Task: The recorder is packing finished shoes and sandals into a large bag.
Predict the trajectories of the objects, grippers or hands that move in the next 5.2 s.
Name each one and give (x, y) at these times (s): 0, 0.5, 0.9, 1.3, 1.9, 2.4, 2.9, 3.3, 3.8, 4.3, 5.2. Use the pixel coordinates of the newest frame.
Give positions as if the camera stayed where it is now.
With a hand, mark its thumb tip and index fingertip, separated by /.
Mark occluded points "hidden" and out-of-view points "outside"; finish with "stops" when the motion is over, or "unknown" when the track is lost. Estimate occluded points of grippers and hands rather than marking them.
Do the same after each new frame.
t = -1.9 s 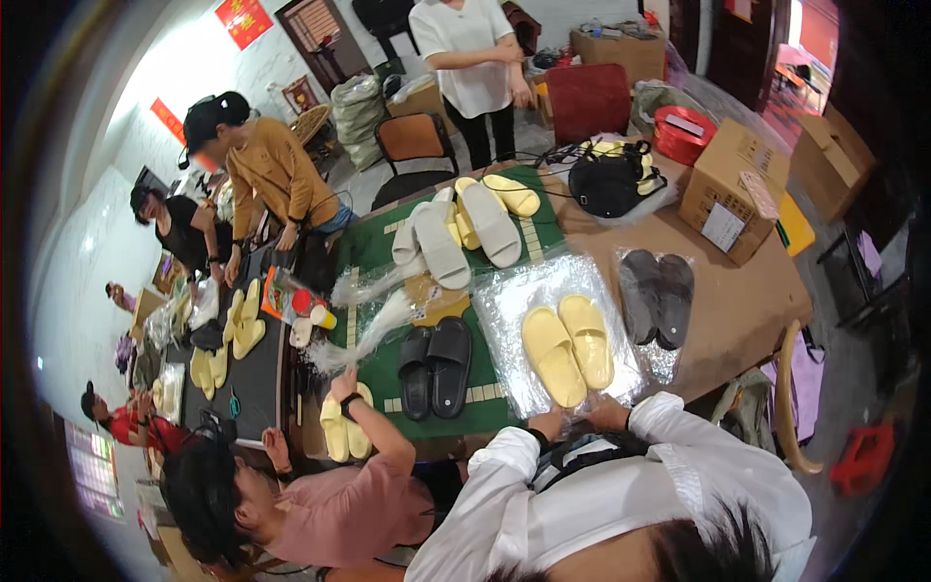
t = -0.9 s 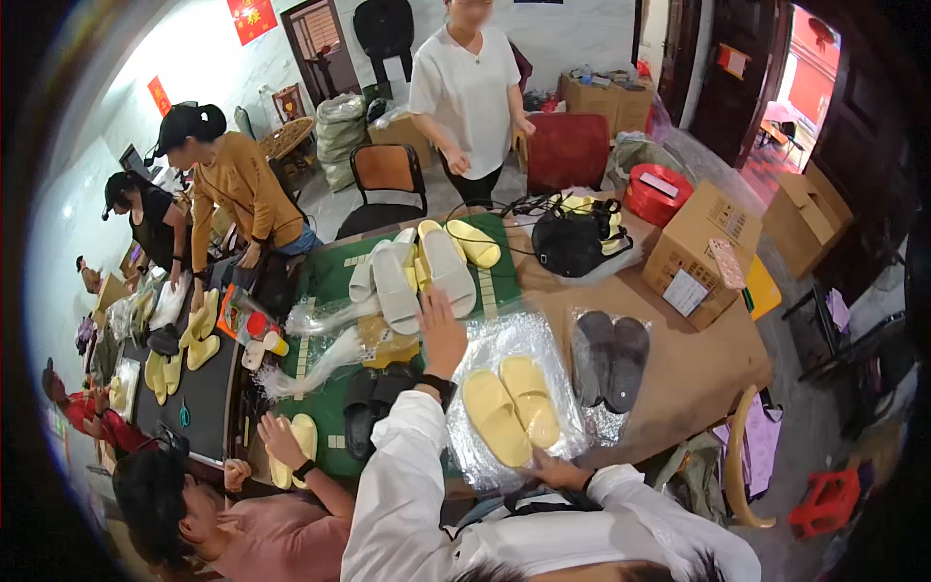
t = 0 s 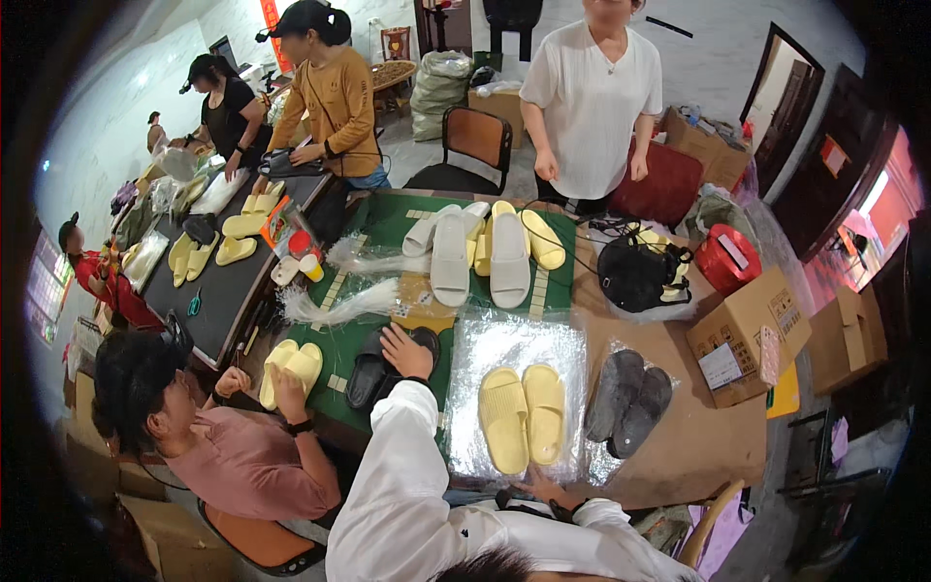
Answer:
left hand: (418, 348)/(393, 325) (449, 396)/(439, 374) (484, 430)/(476, 405) (504, 446)/(483, 419) (501, 441)/(500, 442) (498, 456)/(498, 445) (505, 450)/(510, 438) (509, 448)/(512, 434) stops
right hand: (527, 490)/(507, 483) (517, 491)/(511, 474) (512, 491)/(504, 472) (506, 486)/(505, 469) (519, 477)/(520, 451) (516, 482)/(509, 455) (523, 474)/(515, 456) (526, 467)/(520, 447) (527, 468)/(523, 448) (527, 467)/(521, 447) (533, 473)/(525, 450)

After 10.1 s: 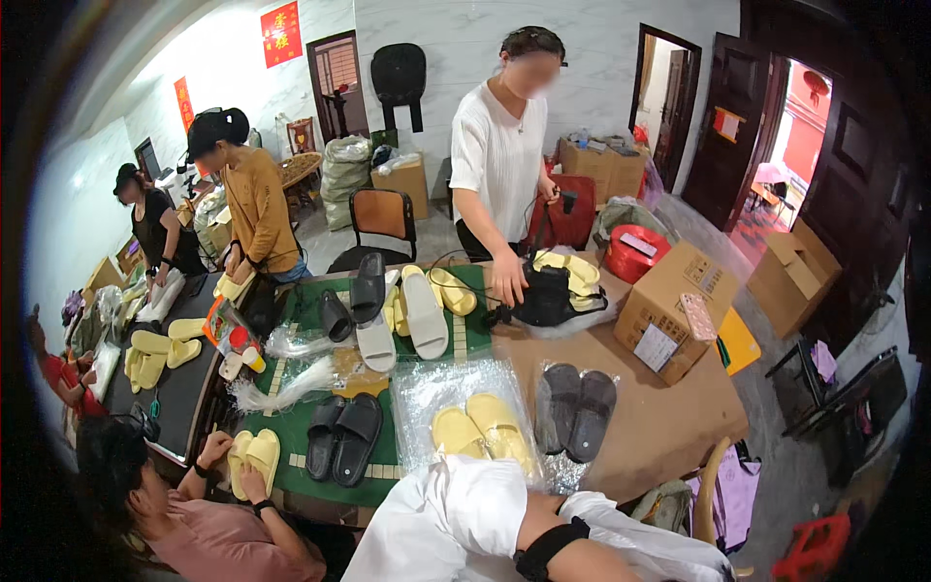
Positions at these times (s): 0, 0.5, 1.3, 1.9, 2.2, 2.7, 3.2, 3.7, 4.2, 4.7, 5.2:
left hand: outside outside outside (480, 489)/(457, 464) (476, 514)/(477, 481) (477, 511)/(477, 476) (473, 503)/(477, 477) (478, 506)/(480, 472) (474, 499)/(483, 475) (477, 497)/(475, 489) (483, 459)/(479, 456)

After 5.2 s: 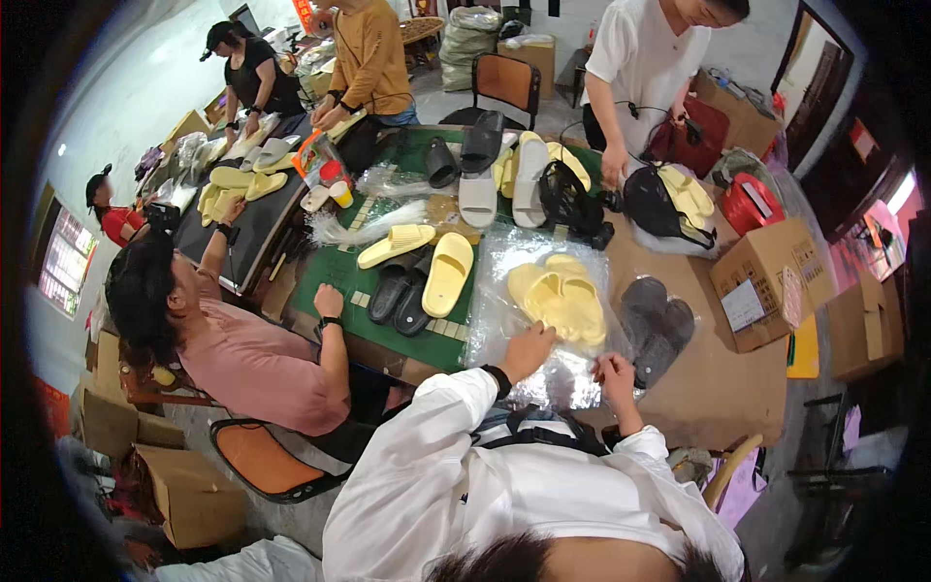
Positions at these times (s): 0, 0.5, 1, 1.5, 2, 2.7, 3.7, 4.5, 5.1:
yellow slippers in clear plastic bag: (559, 301) (556, 300) (561, 313) (562, 311) (558, 322) (543, 328) (692, 324) stops
left hand: (552, 343)/(549, 338) (544, 343)/(544, 338) (562, 351)/(559, 348) (568, 355)/(565, 352) (553, 382)/(547, 367) (515, 391)/(520, 380) (517, 383)/(526, 370) (516, 390)/(527, 371) (518, 391)/(527, 370)
right hand: (604, 357)/(598, 357) (589, 370)/(574, 378) (587, 357)/(569, 370) (579, 354)/(559, 362) (578, 360)/(575, 355) (576, 357)/(569, 346) (653, 356)/(651, 352) (554, 403)/(557, 375) (557, 402)/(558, 375)

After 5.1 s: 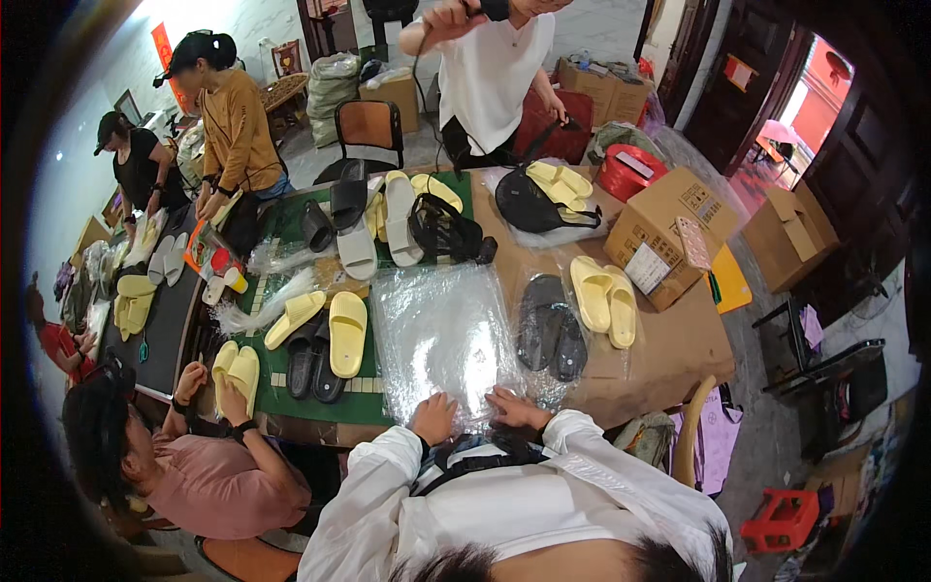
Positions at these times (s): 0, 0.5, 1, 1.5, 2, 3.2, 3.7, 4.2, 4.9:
yellow slippers in clear plastic bag: (604, 300) (604, 300) (604, 300) (604, 300) (604, 300) (619, 285) (689, 388) (750, 520) (628, 542)
dark grey slippers in clear plastic bag: (551, 327) (551, 327) (551, 327) (551, 327) (551, 327) (576, 318) (569, 357) (680, 552) (616, 537)
pair of yellow slippers: (324, 327) (324, 327) (329, 328) (339, 280) (434, 327) (426, 328) stops
left hand: (453, 424)/(454, 401) (424, 407)/(426, 388) (383, 370)/(361, 352) (360, 324)/(354, 312) (447, 382)/(448, 364) (449, 457)/(447, 445) (440, 511)/(441, 506) (531, 521)/(530, 493) (550, 510)/(552, 512)
right hand: (495, 422)/(487, 396) (499, 424)/(493, 395) (499, 424)/(497, 396) (475, 421)/(475, 409) (513, 420)/(525, 403) (627, 296)/(623, 295) (627, 370)/(627, 367) outside/(732, 577) (633, 544)/(631, 542)

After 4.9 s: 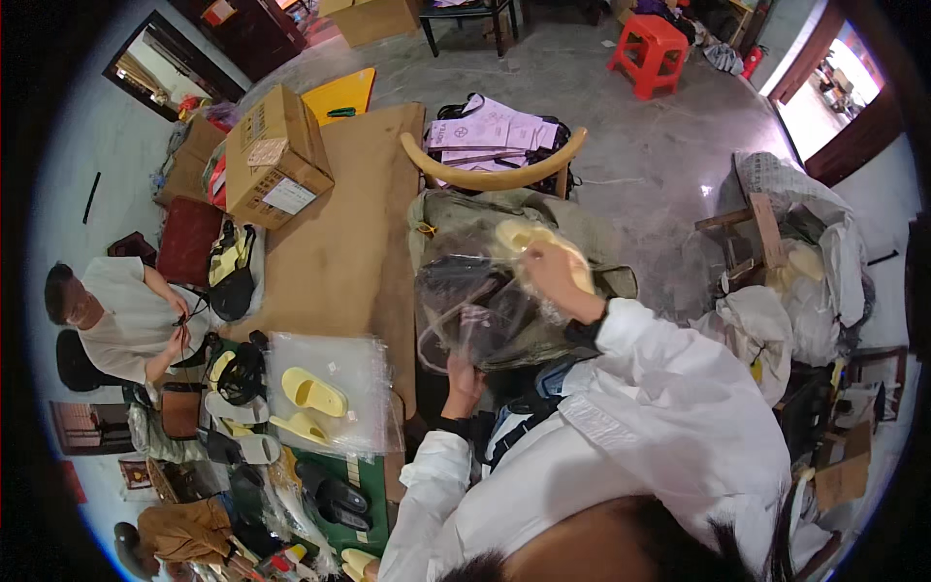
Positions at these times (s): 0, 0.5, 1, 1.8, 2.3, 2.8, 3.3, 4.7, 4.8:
yellow slippers in clear plastic bag: (544, 256) (516, 271) (518, 274) (518, 274) (518, 274) (518, 274) (518, 274) hidden hidden
dark grey slippers in clear plastic bag: (468, 303) (452, 297) (497, 309) (497, 309) (497, 309) (497, 309) (497, 309) hidden hidden
large olive green woven sack: (516, 279) (506, 278) (531, 280) (533, 277) (512, 273) (491, 291) (523, 263) (425, 318) (425, 318)
left hand: (467, 342)/(476, 337) (438, 353)/(450, 351) (435, 331)/(449, 335) (492, 338)/(495, 320) (462, 326)/(474, 332) (449, 374)/(462, 372) (471, 365)/(477, 358) (378, 420)/(385, 413) (377, 421)/(385, 414)
right hand: (531, 259)/(530, 260) (473, 326)/(471, 316) (470, 327)/(470, 323) (585, 292)/(592, 291) (562, 279)/(567, 273) (537, 175)/(533, 177) (650, 144)/(643, 132) (378, 399)/(379, 390) (378, 405)/(378, 395)

